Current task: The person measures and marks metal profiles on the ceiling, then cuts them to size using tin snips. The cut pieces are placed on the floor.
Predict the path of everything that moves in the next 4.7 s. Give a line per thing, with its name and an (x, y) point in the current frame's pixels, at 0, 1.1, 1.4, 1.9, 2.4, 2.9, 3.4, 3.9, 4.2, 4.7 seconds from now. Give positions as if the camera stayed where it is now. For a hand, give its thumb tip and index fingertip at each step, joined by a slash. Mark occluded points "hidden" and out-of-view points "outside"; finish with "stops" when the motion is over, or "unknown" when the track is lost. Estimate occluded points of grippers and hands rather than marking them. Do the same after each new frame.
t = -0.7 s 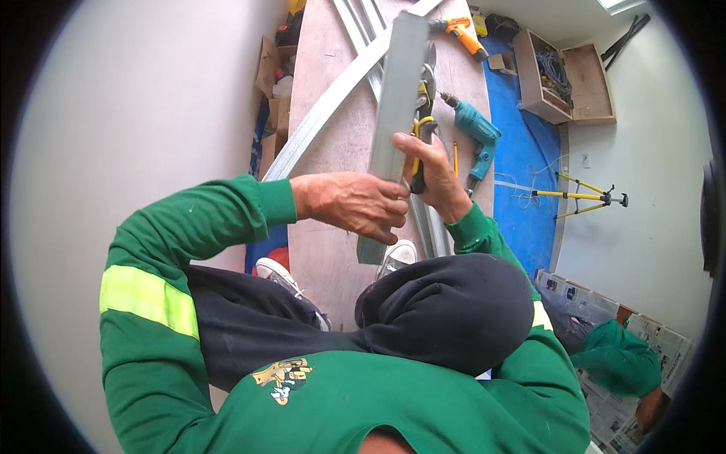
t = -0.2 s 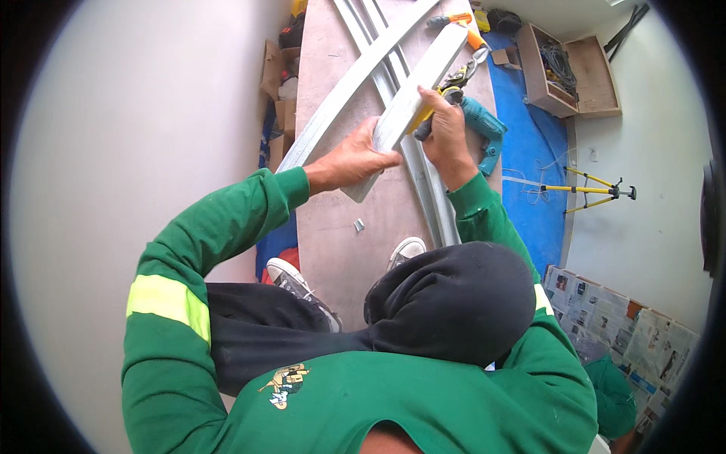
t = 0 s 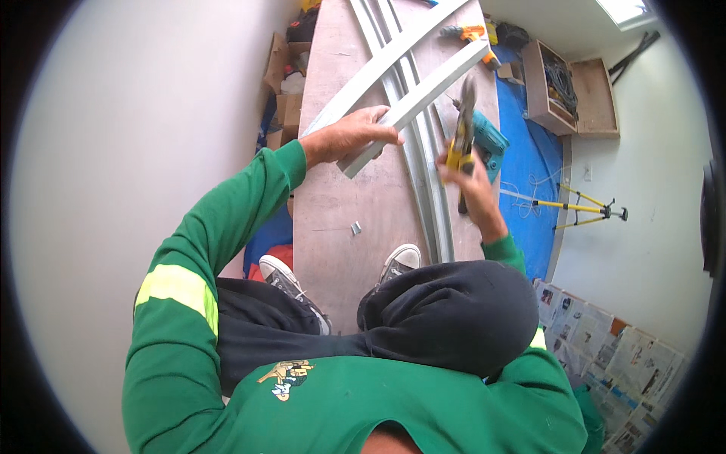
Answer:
short galvanized metal profile: (415, 104) (440, 139) (440, 139) (444, 139) (447, 140) (370, 49) (349, 48) (355, 49) (366, 58) (376, 71)
yellow and black tin snips: (463, 138) (412, 225) (411, 225) (410, 224) (409, 229) (417, 196) (411, 182) stops
left hand: (400, 139)/(393, 122) (432, 160)/(429, 155) (434, 163)/(430, 152) (437, 164)/(433, 151) (432, 176)/(423, 150) (394, 62)/(378, 56) (377, 58)/(363, 58) (384, 63)/(370, 63) (391, 68)/(376, 65) (394, 66)/(380, 60)
right hand: (442, 172)/(443, 146) (414, 264)/(414, 218) (413, 264)/(415, 221) (413, 262)/(413, 224) (416, 259)/(420, 247) (408, 241)/(411, 214) (397, 219)/(403, 186) (397, 216)/(402, 189) (399, 219)/(406, 196) (402, 218)/(408, 213)

